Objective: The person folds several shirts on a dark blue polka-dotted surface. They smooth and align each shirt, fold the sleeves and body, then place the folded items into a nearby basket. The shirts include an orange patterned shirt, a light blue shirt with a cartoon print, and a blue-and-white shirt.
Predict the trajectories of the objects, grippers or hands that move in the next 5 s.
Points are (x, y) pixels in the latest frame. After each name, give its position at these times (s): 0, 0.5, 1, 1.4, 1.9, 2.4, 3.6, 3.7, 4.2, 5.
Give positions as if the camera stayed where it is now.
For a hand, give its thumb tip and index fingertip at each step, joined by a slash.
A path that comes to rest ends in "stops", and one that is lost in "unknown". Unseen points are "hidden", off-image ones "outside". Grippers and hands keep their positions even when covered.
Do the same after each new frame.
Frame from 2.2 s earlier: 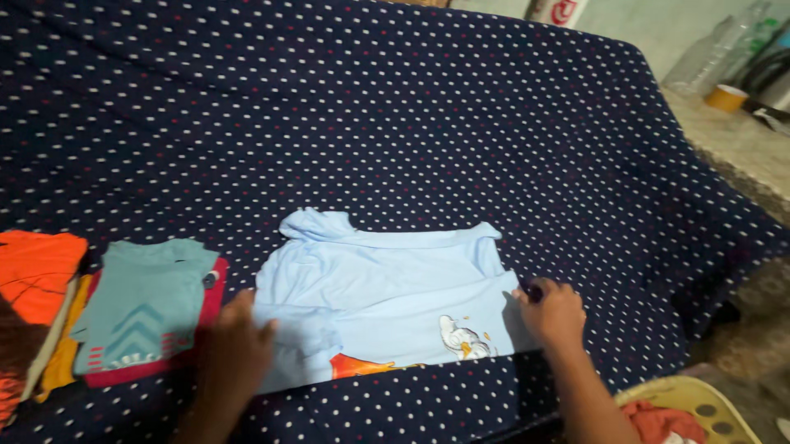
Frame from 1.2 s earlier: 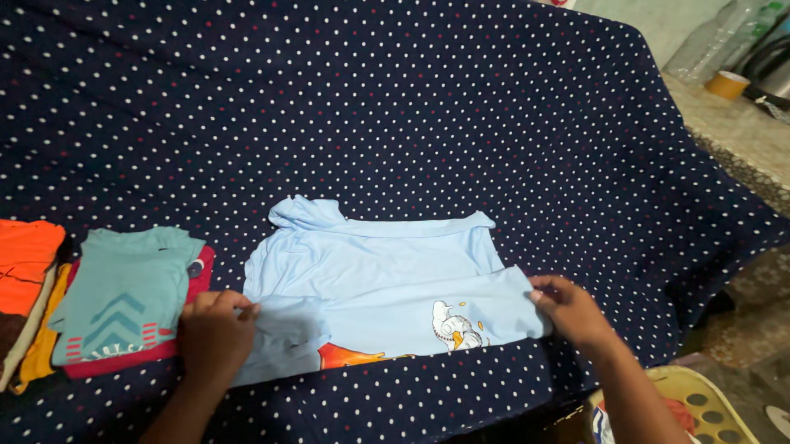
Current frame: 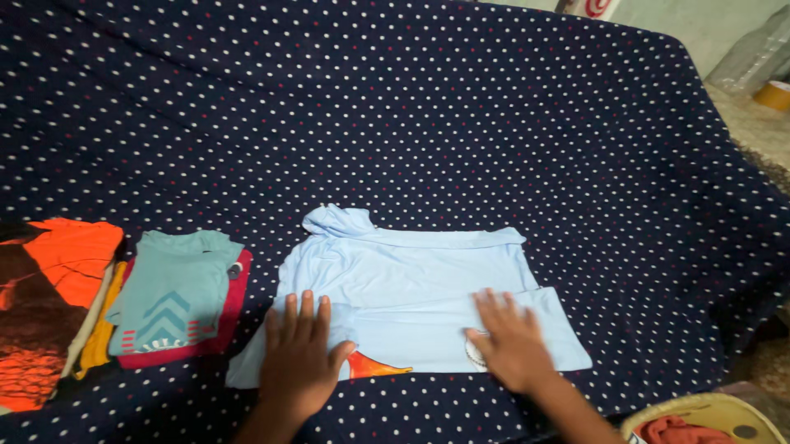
light blue cartoon-print shirt: (407, 302) (415, 299) (425, 286) (420, 274) (419, 281) (417, 305) (421, 315) (427, 313) (425, 319) (414, 319)
left hand: (351, 343)/(322, 298) (314, 263)/(286, 231) (327, 169)/(322, 177) (323, 150)/(318, 156) (329, 150)/(329, 158) (290, 239)/(297, 242) (291, 303)/(284, 286) (280, 296)/(275, 278) (289, 312)/(266, 287) (284, 318)/(264, 284)
right hand: (467, 333)/(479, 293) (510, 267)/(507, 242) (516, 213)/(516, 212) (529, 197)/(527, 201) (532, 206)/(527, 200) (568, 264)/(560, 267) (335, 303)/(340, 278) (341, 296)/(340, 276) (346, 292)/(336, 282) (309, 269)/(305, 273)

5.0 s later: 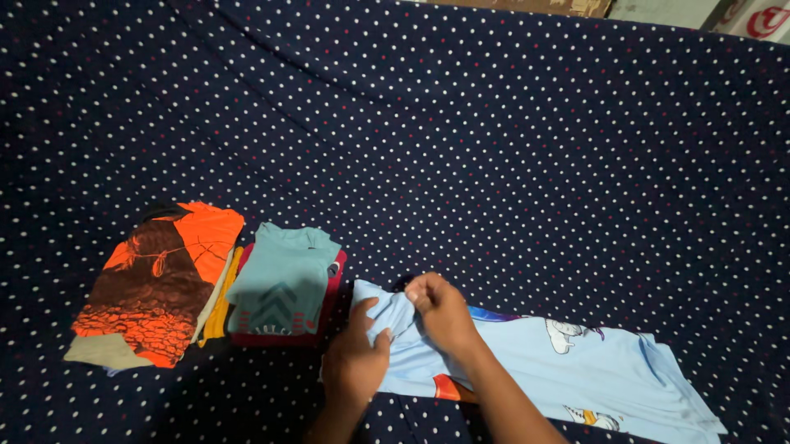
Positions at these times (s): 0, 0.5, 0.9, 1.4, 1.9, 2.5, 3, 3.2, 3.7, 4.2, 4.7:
light blue cartoon-print shirt: (518, 365) (537, 365) (507, 373) (507, 371) (521, 379) (540, 369) (537, 363) (541, 368) (542, 374) stops
left hand: (386, 333)/(372, 295) (399, 303)/(399, 297) (384, 282)/(387, 284) (382, 260)/(381, 248) (382, 338)/(366, 342) (393, 321)/(365, 319) (387, 290)/(376, 292) (384, 290)/(373, 295) (408, 316)/(400, 298) (423, 347)/(397, 298) (421, 352)/(408, 306)
right hand: (413, 288)/(409, 292) (437, 322)/(431, 314) (457, 306)/(456, 308) (470, 298)/(470, 304) (467, 352)/(476, 352) (456, 332)/(464, 322) (452, 327)/(459, 324) (453, 333)/(457, 317) (461, 329)/(461, 297) (467, 316)/(473, 314) (452, 349)/(467, 311)

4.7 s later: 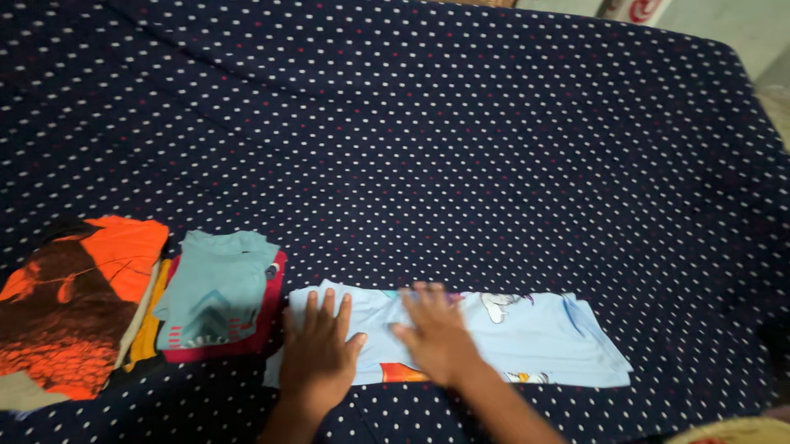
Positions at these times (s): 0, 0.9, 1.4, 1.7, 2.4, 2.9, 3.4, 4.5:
light blue cartoon-print shirt: (475, 337) (451, 341) (447, 339) (444, 344) (440, 341) (439, 340) (436, 341) (424, 341)
left hand: (364, 335)/(346, 292) (385, 335)/(365, 290) (389, 332)/(367, 288) (390, 333)/(367, 285) (393, 332)/(369, 286) (389, 332)/(365, 285) (387, 328)/(360, 283) (535, 404)/(506, 329)
right hand: (395, 327)/(406, 289) (589, 301)/(590, 306) (594, 275)/(599, 280) (551, 302)/(561, 295) (587, 289)/(584, 285) (525, 341)/(546, 303) (572, 333)/(604, 346) (578, 322)/(578, 318)

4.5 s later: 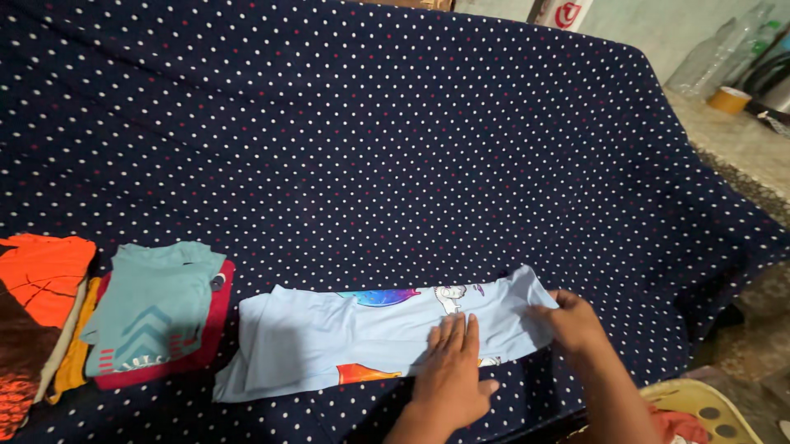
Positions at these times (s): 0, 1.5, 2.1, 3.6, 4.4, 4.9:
light blue cartoon-print shirt: (389, 335) (351, 339) (339, 337) (361, 327) (361, 326) (403, 314)
left hand: (494, 384)/(465, 317) (409, 320)/(386, 295) (397, 326)/(375, 287) (278, 320)/(235, 322) (283, 308)/(263, 296) (418, 299)/(412, 292)
right hand: (529, 306)/(530, 303) (475, 378)/(475, 326) (418, 327)/(433, 290) (387, 331)/(399, 305) (377, 332)/(387, 302) (442, 269)/(391, 288)

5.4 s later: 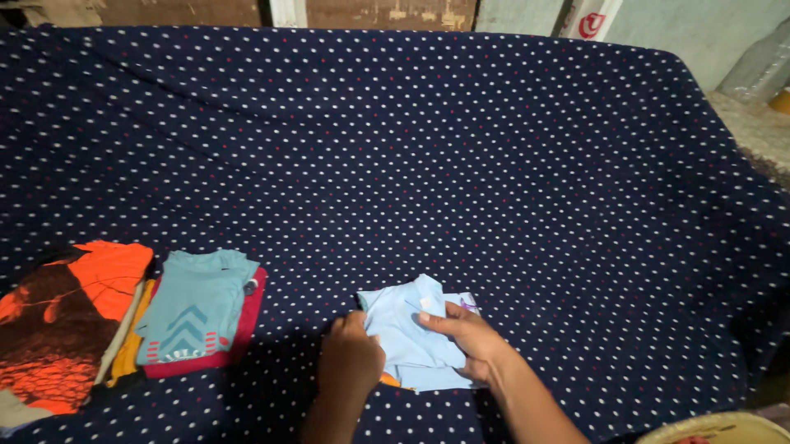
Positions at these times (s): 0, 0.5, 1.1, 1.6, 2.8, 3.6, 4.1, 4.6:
light blue cartoon-print shirt: (416, 337) (450, 335) (449, 337) (448, 342) (440, 341) stops
left hand: (381, 334)/(369, 314) (402, 355)/(402, 310) (407, 309)/(410, 276) (406, 302)/(395, 307) (460, 363)/(417, 299) (429, 326)/(413, 293) (432, 316)/(401, 283) (415, 302)/(382, 279)
right hand: (423, 323)/(417, 311) (472, 331)/(462, 307) (475, 310)/(480, 302) (475, 327)/(489, 301) (441, 312)/(455, 284) (447, 331)/(459, 298) stops

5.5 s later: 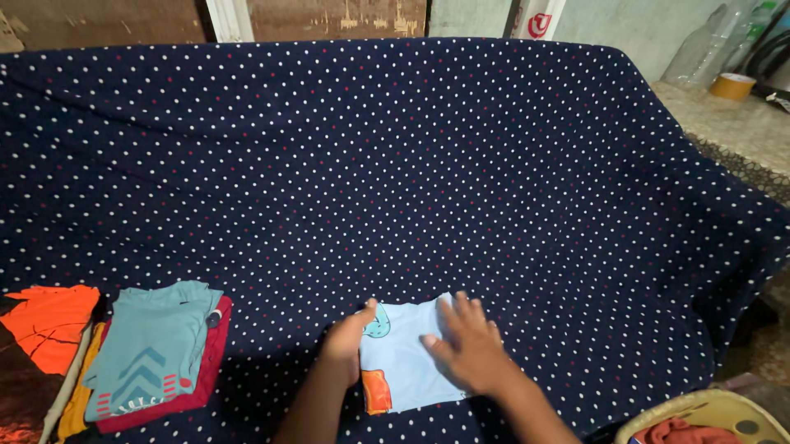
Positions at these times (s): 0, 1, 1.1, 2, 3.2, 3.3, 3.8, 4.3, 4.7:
light blue cartoon-print shirt: (411, 354) (367, 349) (320, 355) (102, 364) (156, 338) (156, 338) hidden hidden hidden
left hand: (375, 307)/(386, 315) (318, 358)/(325, 340) (265, 359)/(283, 355) (41, 417)/(34, 411) (392, 312)/(371, 281) (443, 309)/(425, 278) (696, 386)/(678, 340) (702, 429)/(698, 379) outside/(724, 363)
right hand: (429, 336)/(446, 298) (391, 338)/(384, 323) (348, 337)/(340, 319) (145, 320)/(160, 307) (370, 320)/(374, 281) (429, 317)/(435, 279) (667, 382)/(698, 352) outside (766, 411)/(767, 411)

